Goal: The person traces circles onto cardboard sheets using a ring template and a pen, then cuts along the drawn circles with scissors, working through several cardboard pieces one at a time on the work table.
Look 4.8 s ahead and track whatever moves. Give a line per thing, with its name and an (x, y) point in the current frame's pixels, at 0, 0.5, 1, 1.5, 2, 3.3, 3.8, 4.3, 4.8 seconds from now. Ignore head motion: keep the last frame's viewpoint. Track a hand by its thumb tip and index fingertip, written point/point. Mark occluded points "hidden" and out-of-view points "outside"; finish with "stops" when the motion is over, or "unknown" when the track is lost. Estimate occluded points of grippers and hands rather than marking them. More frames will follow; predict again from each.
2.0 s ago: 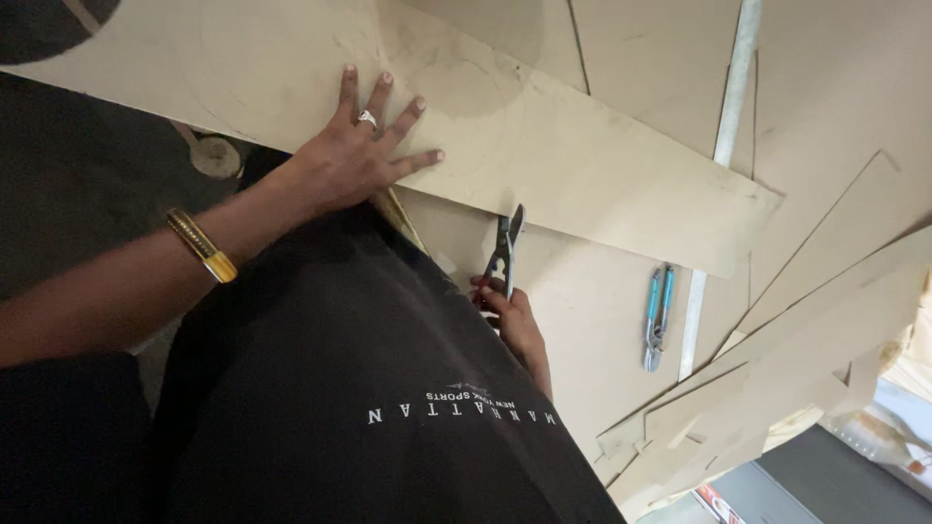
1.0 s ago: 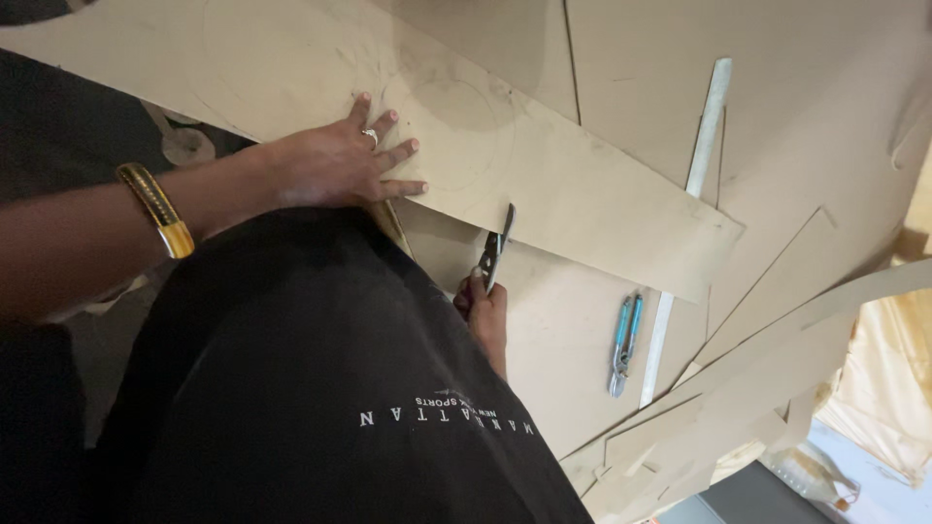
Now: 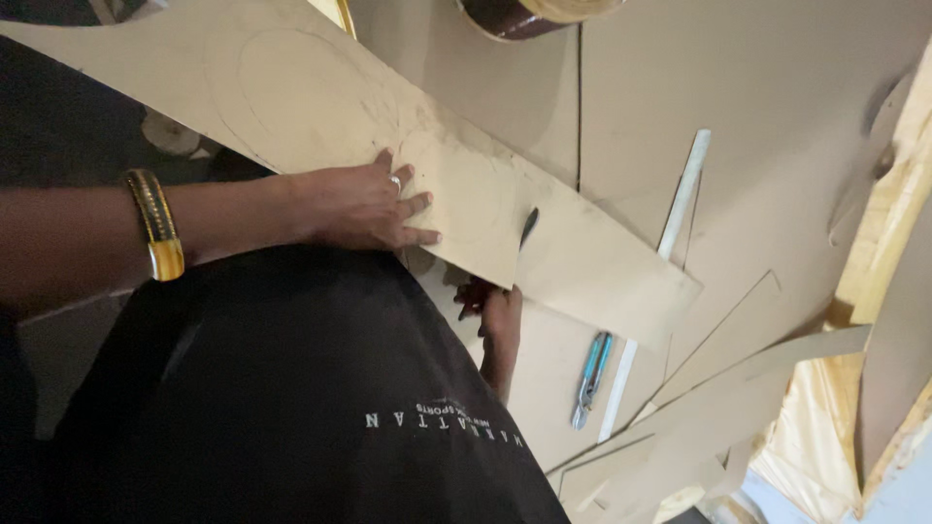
cardboard strip with two traced circles: (364, 138) (357, 150) (353, 162) (389, 148) (543, 216) (544, 215) (553, 221) (543, 230) (541, 230)
red-handled tin snips: (521, 240) (526, 236) (534, 220) (489, 273) (470, 293) (433, 265) (440, 255) (420, 215) (406, 209)
left hand: (385, 231)/(437, 234) (394, 249)/(439, 246) (398, 263)/(442, 257) (467, 266)/(506, 245) (465, 214)/(479, 167) (415, 224)/(410, 226) (423, 207)/(423, 185) (448, 140)/(451, 117) (441, 136)/(427, 138)
right hand: (489, 281)/(473, 283) (494, 275)/(482, 290) (499, 266)/(503, 260) (497, 264)/(500, 260) (445, 314)/(440, 322) (425, 286)/(422, 294) (427, 281)/(425, 290) (395, 248)/(389, 244) (371, 237)/(363, 234)

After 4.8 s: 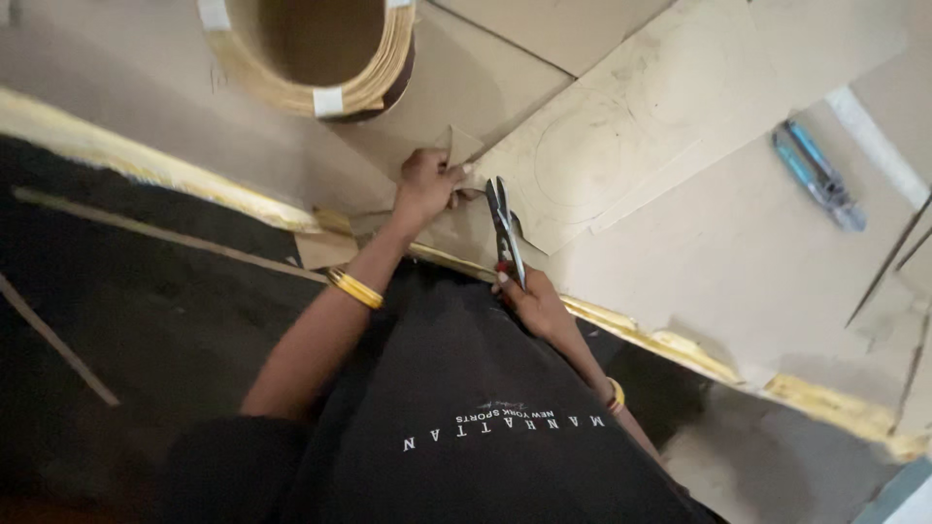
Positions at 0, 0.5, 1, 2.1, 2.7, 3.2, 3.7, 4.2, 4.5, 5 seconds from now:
cardboard strip with two traced circles: (612, 131) (594, 132) (599, 133) (629, 117) (648, 126) (599, 125) (573, 114) outside outside (482, 9)
red-handled tin snips: (504, 233) (478, 235) (477, 222) (524, 231) (608, 252) (604, 250) (600, 232) (638, 187) (682, 217) (682, 217)
small triangular cardboard scrap: (463, 148) (459, 152) (461, 156) (292, 172) (309, 164) (309, 164) (309, 164) hidden hidden hidden
left hand: (468, 167)/(463, 178) (457, 171)/(453, 183) (452, 174)/(443, 188) (260, 191)/(233, 177) (525, 201)/(514, 177) (468, 160)/(460, 132) (426, 190)/(428, 170) (246, 73)/(222, 47) outside (368, 58)/outside
right hand: (503, 277)/(499, 277) (473, 270)/(473, 272) (474, 250)/(480, 258) (534, 263)/(514, 265) (592, 266)/(587, 284) (606, 282)/(595, 292) (619, 260)/(619, 263) (642, 208)/(667, 186) (620, 159)/(644, 130) outside

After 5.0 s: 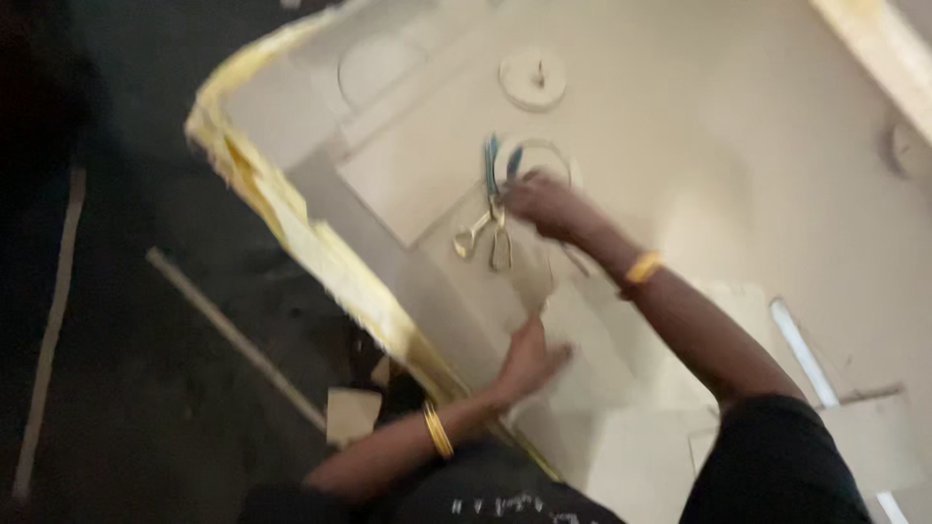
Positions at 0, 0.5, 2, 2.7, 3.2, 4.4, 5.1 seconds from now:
cardboard strip with two traced circles: (655, 357) (640, 389) (644, 342) (644, 332) (656, 319) (634, 336) (527, 325)
large gold-handled scissors: (494, 208) (531, 159) (714, 348) (658, 344) (611, 369) outside (762, 406)
left hand: (571, 349)/(545, 298) (565, 348)/(547, 303) (556, 336)/(556, 274) (576, 330)/(593, 284) (577, 332)/(583, 276) (581, 338)/(563, 284) (418, 298)/(417, 245)
right hand: (532, 212)/(503, 200) (535, 188)/(530, 192) (810, 378)/(796, 382) (667, 332)/(661, 329) (609, 398)/(596, 379) outside (801, 404)/(830, 387)

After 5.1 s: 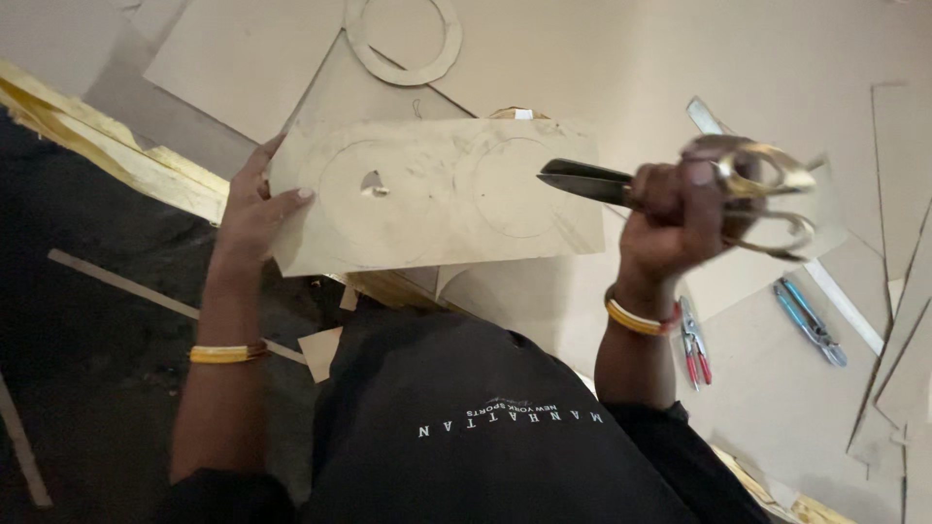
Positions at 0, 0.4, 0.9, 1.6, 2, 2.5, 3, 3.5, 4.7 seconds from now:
cardboard strip with two traced circles: (437, 194) (442, 180) (438, 178) (443, 186) (441, 188) (442, 183) (477, 190) (406, 194) (652, 241)
red-handled tin snips: (693, 346) (693, 346) (693, 346) (693, 346) (693, 346) (693, 346) (693, 346) (693, 346) (638, 357)
large gold-handled scissors: (670, 194) (624, 173) (601, 165) (568, 153) (553, 151) (544, 177) (621, 313) (695, 199) (695, 199)
left hand: (311, 198)/(292, 141) (336, 174)/(291, 116) (523, 216)/(500, 116) (531, 211)/(503, 118) (535, 210)/(504, 120) (533, 203)/(507, 113) (437, 174)/(423, 119) (352, 202)/(339, 186) (579, 290)/(567, 276)
right hand: (699, 173)/(724, 143) (647, 148)/(659, 141) unknown

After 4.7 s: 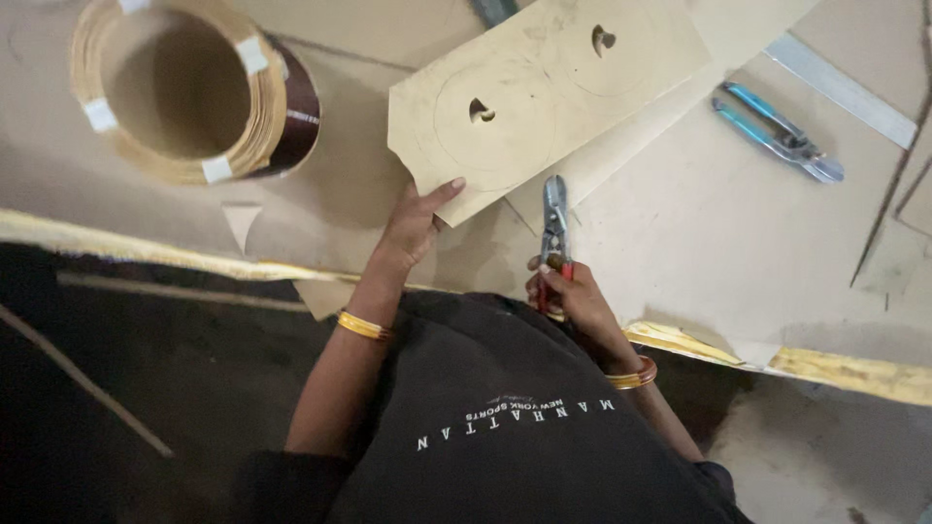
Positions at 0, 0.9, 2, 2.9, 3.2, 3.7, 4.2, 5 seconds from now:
cardboard strip with two traced circles: (542, 80) (525, 82) (507, 107) (510, 109) (529, 111) (548, 119) (572, 123) (592, 133)
red-handled tin snips: (553, 245) (539, 232) (534, 239) (552, 229) (568, 229) (585, 228) (605, 222) (614, 221)
left hand: (456, 184)/(450, 167) (451, 222)/(441, 194) (444, 244)/(422, 224) (438, 269)/(421, 247) (450, 274)/(427, 247) (448, 282)/(418, 239) (445, 284)/(428, 247) (439, 294)/(438, 280)
right hand: (543, 267)/(531, 270) (525, 259)/(511, 258) (521, 263)/(513, 280) (534, 256)/(529, 263) (548, 260)/(543, 261) (565, 260)/(561, 264) (584, 256)/(586, 261) (592, 253)/(585, 261)

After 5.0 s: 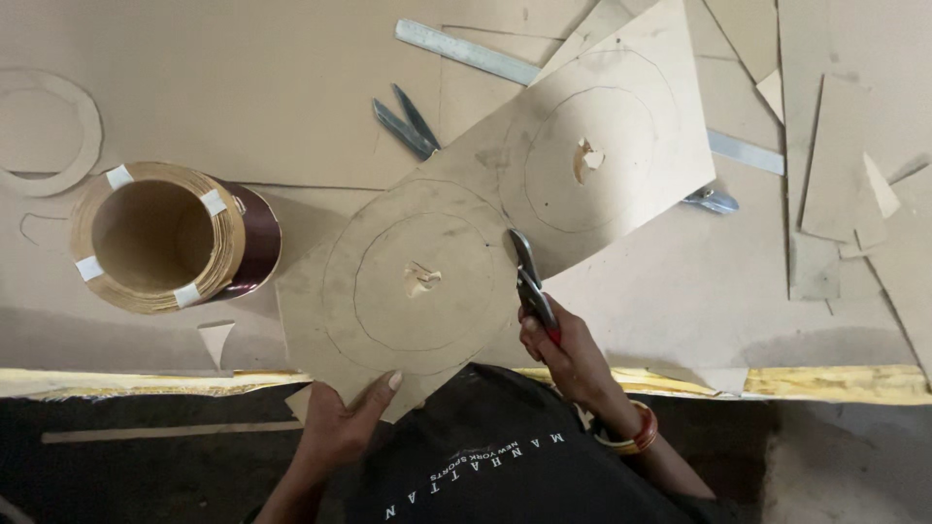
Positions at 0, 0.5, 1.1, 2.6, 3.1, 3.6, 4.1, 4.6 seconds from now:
cardboard strip with two traced circles: (502, 218) (505, 229) (500, 242) (492, 276) (487, 282) (464, 291) (460, 304) (445, 316)
red-handled tin snips: (532, 287) (540, 275) (546, 277) (570, 263) (572, 259) (563, 260) (566, 265) (563, 272)
left hand: (394, 380)/(394, 368) (401, 382)/(396, 361) (390, 376)/(383, 344) (390, 377)/(379, 333) (389, 380)/(377, 326) (379, 367)/(371, 320) (381, 371)/(365, 330) (366, 370)/(358, 326)
right hand: (523, 318)/(522, 326) (532, 308)/(531, 315) (541, 307)/(542, 313) (565, 297)/(563, 296) (565, 295)/(561, 281) (563, 297)/(558, 296) (564, 301)/(568, 304) (563, 305)/(565, 297)

